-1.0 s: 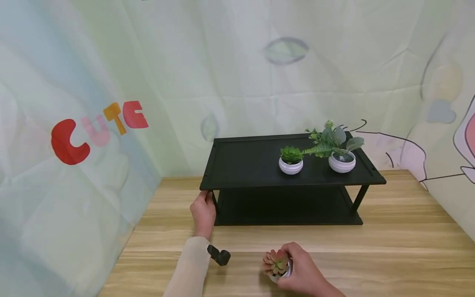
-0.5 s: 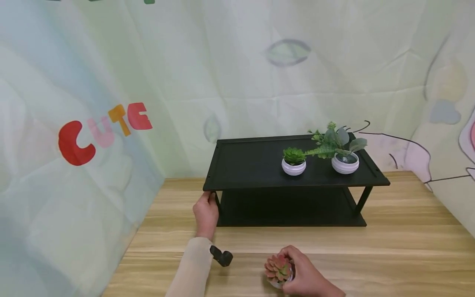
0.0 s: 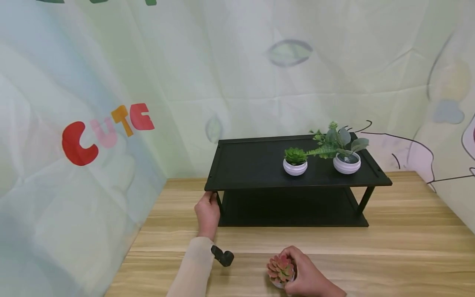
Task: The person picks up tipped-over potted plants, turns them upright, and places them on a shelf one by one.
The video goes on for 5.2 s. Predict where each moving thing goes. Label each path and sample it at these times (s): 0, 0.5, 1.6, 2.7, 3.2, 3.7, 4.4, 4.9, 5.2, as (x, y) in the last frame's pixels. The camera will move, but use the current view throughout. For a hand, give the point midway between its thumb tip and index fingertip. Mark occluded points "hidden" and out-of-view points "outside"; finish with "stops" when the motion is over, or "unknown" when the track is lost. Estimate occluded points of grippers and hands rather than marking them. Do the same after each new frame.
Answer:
red succulent in white pot: (281, 271) (283, 270) (282, 271) (269, 252) (261, 231) (256, 217) (248, 200) (245, 187) (242, 180)
right hand: (274, 270) (274, 269) (272, 271) (261, 253) (255, 235) (251, 221) (242, 203) (239, 190) (237, 184)

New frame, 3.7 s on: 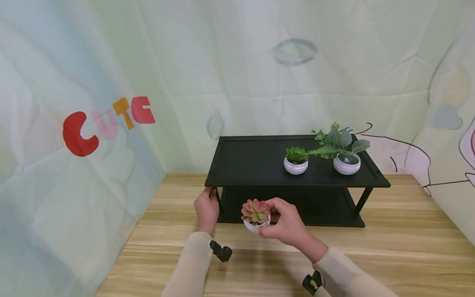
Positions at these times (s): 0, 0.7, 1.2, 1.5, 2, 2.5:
red succulent in white pot: (256, 214) (249, 197) (246, 185) (244, 177) (242, 167) (242, 162)
right hand: (251, 218) (243, 200) (240, 187) (238, 181) (236, 171) (236, 166)

